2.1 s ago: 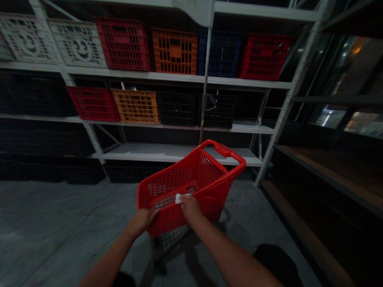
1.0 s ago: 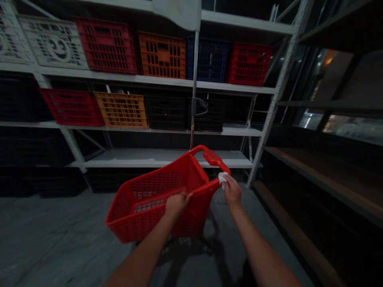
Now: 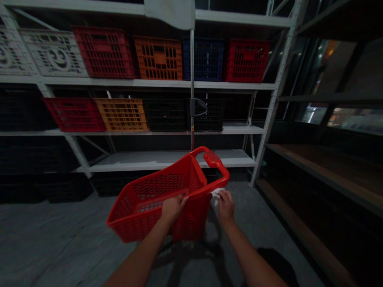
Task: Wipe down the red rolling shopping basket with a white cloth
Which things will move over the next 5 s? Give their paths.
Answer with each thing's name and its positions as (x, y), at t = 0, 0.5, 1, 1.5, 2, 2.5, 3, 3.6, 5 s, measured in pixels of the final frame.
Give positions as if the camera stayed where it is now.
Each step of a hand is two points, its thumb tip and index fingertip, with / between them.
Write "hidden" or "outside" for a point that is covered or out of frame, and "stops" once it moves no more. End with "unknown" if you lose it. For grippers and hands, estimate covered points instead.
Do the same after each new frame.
red shopping cart with flag pole: (169, 197) (166, 198) (165, 198) (162, 197) (162, 201) (163, 198) (162, 198) (156, 197) (159, 198)
white cloth: (217, 195) (212, 200) (216, 186) (210, 175) (210, 175) (212, 190) (216, 172) (197, 172) (196, 171)
left hand: (188, 197)/(181, 202) (179, 200)/(173, 204) (179, 201)/(173, 207) (186, 201)/(179, 199) (197, 196)/(189, 193) (194, 196)/(186, 197) (191, 200)/(186, 194) (177, 203)/(175, 197) (190, 211)/(182, 209)
right hand: (218, 197)/(213, 193) (217, 202)/(211, 199) (220, 188)/(214, 183) (211, 175)/(210, 176) (213, 175)/(212, 177) (214, 193)/(214, 190) (220, 174)/(215, 172) (200, 173)/(196, 173) (200, 168)/(200, 173)

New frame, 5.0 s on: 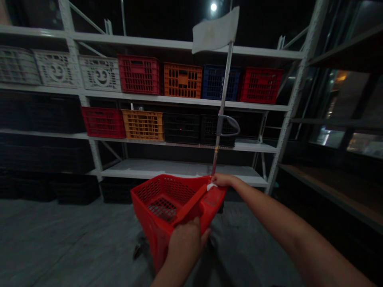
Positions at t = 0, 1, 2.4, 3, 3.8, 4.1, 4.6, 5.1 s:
red shopping cart with flag pole: (177, 211) (183, 209) (183, 206) (184, 207) (178, 211) stops
white cloth: (211, 187) (213, 199) (216, 205) (222, 183) (209, 199) (219, 200) (219, 195) (207, 204)
left hand: (207, 230)/(198, 227) (206, 225)/(197, 219) (207, 222)/(199, 218) (195, 226)/(191, 216) (179, 216)/(162, 215) (177, 219)/(161, 217) (180, 217)/(163, 216) (183, 215)/(166, 216)
right hand: (215, 184)/(214, 188) (220, 206)/(216, 201) (215, 217)/(215, 205) (226, 188)/(220, 185) (212, 200)/(209, 202) (220, 194)/(222, 197) (223, 195)/(219, 196) (212, 215)/(208, 205)

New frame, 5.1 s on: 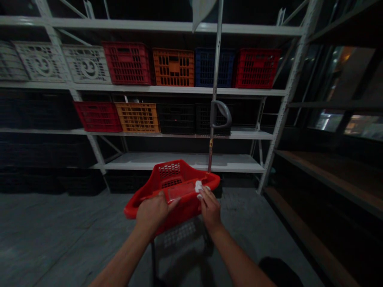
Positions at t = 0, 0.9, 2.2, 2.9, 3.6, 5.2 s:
red shopping cart with flag pole: (174, 196) (175, 195) (176, 200) (190, 198) (190, 204) (186, 202)
white cloth: (199, 187) (219, 178) (197, 196) (197, 196) (165, 188) (168, 168)
left hand: (176, 198)/(161, 200) (173, 201)/(158, 201) (201, 218)/(193, 209) (170, 208)/(169, 209) (165, 201)/(152, 206) (164, 203)/(153, 210)
right hand: (204, 197)/(200, 188) (221, 181)/(220, 179) (204, 194)/(197, 194) (200, 195)/(196, 195) (173, 190)/(166, 190) (171, 172)/(168, 173)

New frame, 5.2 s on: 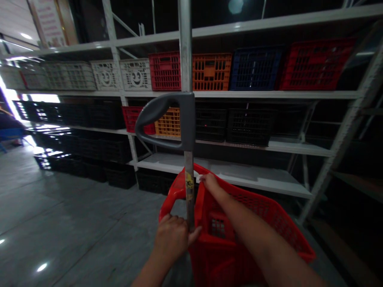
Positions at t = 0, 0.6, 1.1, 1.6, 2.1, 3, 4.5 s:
red shopping cart with flag pole: (224, 230) (234, 237) (231, 232) (230, 230) (237, 229) (236, 232) (233, 231)
white cloth: (198, 177) (196, 192) (197, 189) (197, 199) (224, 224) (294, 249) (281, 239)
left hand: (199, 226)/(185, 231) (198, 228)/(186, 233) (198, 227)/(185, 232) (196, 221)/(184, 225) (194, 211)/(183, 213) stops
right hand: (201, 182)/(198, 183) (200, 196)/(195, 195) (202, 192)/(198, 191) (203, 200)/(197, 200) (231, 233)/(224, 230) (299, 255)/(290, 246) (288, 249)/(281, 240)

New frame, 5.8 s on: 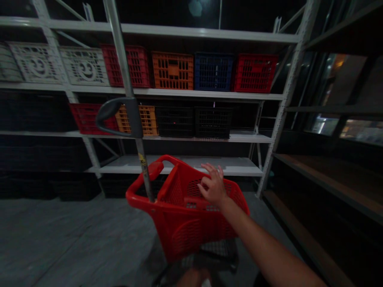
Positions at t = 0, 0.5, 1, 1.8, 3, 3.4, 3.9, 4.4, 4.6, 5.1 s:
white cloth: hidden hidden (206, 269) (194, 239) (189, 247) (198, 252) (181, 244) (158, 203) (176, 204) (164, 202)
right hand: (200, 184)/(202, 185) (199, 177)/(200, 178) (199, 178)/(200, 180) (207, 220)/(208, 224) (202, 255)/(199, 242) (198, 247)/(197, 245) (183, 265)/(174, 252) (167, 205)/(157, 200) (183, 209)/(174, 207) (172, 205)/(166, 205)

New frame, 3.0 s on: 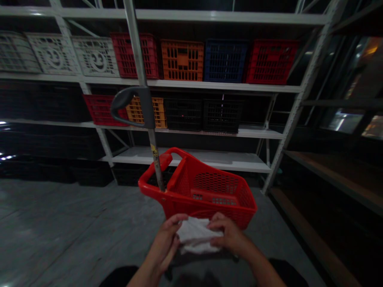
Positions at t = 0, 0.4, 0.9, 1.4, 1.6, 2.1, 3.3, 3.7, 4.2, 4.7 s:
red shopping cart with flag pole: (200, 197) (200, 197) (200, 197) (200, 198) (201, 196) (201, 196) (198, 197) (201, 197) (198, 195) (197, 187)
white cloth: (198, 235) (207, 240) (190, 231) (168, 193) (185, 194) (174, 192) (226, 207) (169, 191) (241, 216) (209, 205)
left hand: (185, 224)/(187, 219) (201, 249)/(202, 235) (191, 238)/(196, 228) (164, 181)/(159, 182) (165, 179)/(160, 183) (165, 177)/(159, 181) (157, 174)/(154, 173) (160, 178)/(156, 179) (158, 175)/(154, 172) (209, 200)/(208, 202)
right hand: (211, 243)/(208, 231) (207, 236)/(206, 233) (192, 251)/(184, 238) (176, 195)/(167, 190) (191, 199)/(182, 196) (181, 195)/(175, 194) (227, 212)/(223, 208) (171, 191)/(169, 190) (242, 216)/(237, 215) (214, 207)/(210, 208)

